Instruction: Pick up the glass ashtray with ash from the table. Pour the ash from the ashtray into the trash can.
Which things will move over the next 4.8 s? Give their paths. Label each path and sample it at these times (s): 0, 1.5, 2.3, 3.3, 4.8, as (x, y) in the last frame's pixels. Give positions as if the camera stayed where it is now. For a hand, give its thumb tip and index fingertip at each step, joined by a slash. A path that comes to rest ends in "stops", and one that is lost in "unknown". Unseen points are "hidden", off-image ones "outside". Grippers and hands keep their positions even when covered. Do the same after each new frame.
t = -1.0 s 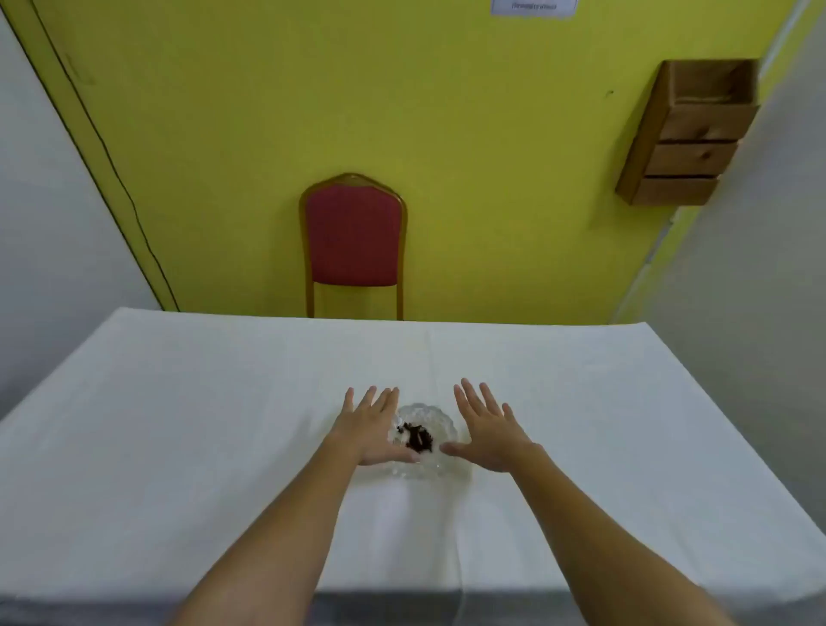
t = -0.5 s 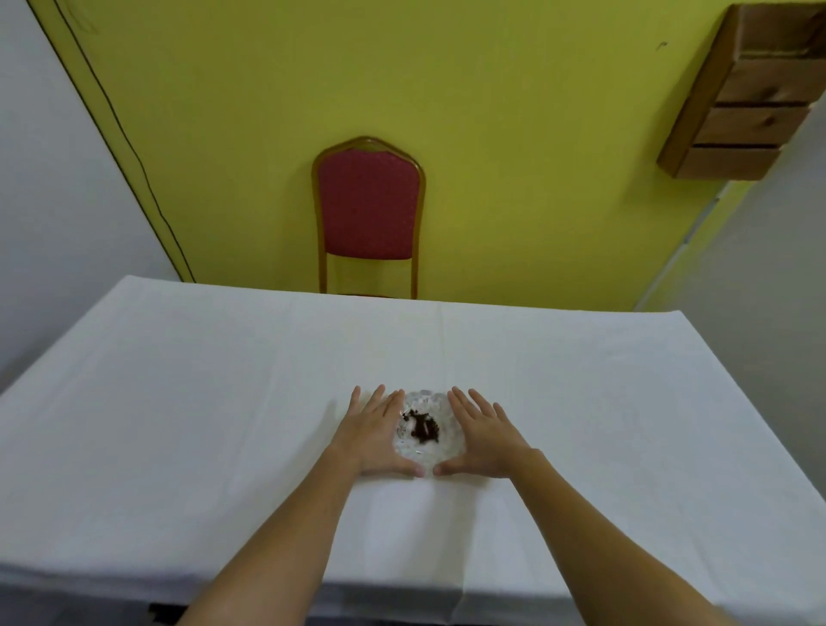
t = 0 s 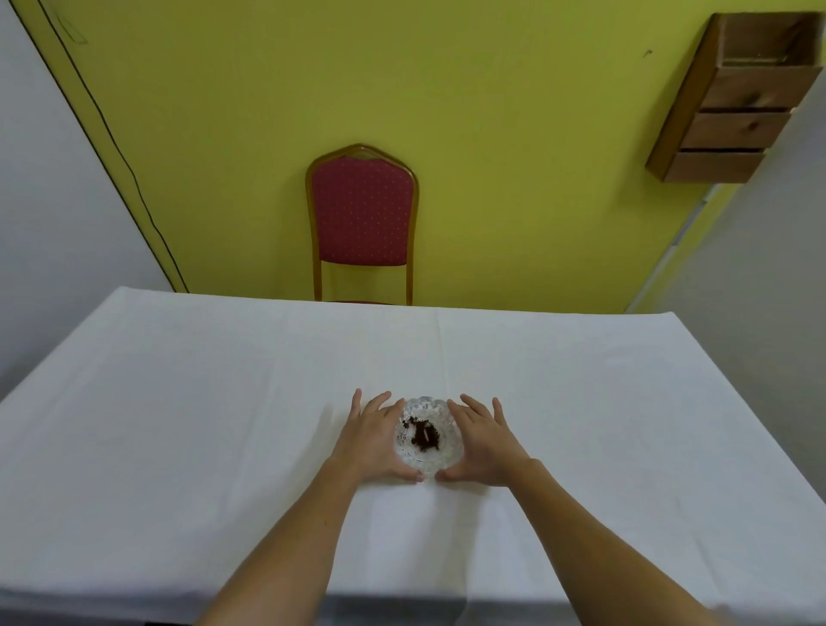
clear glass ashtray: (427, 436) outside outside outside (750, 497)
left hand: (427, 474)/(402, 393) outside outside outside (727, 530)/(679, 487)
right hand: (434, 472)/(449, 396) outside outside outside (755, 505)/(749, 492)

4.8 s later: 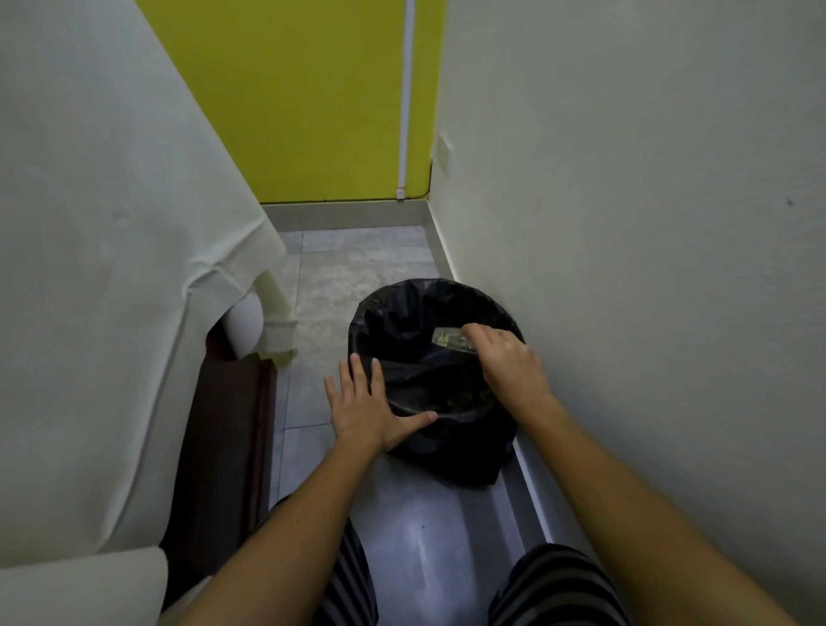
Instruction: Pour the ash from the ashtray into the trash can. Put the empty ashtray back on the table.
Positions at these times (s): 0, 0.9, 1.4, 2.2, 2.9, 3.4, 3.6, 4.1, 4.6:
clear glass ashtray: (462, 341) (483, 388) (480, 368) (498, 265) hidden hidden hidden hidden hidden
left hand: (435, 413)/(371, 355) (439, 412)/(369, 359) (441, 409)/(369, 356) (489, 338)/(417, 241) unknown
right hand: (485, 356)/(473, 335) (483, 386)/(476, 387) (482, 363)/(475, 362) (523, 259)/(523, 243) unknown

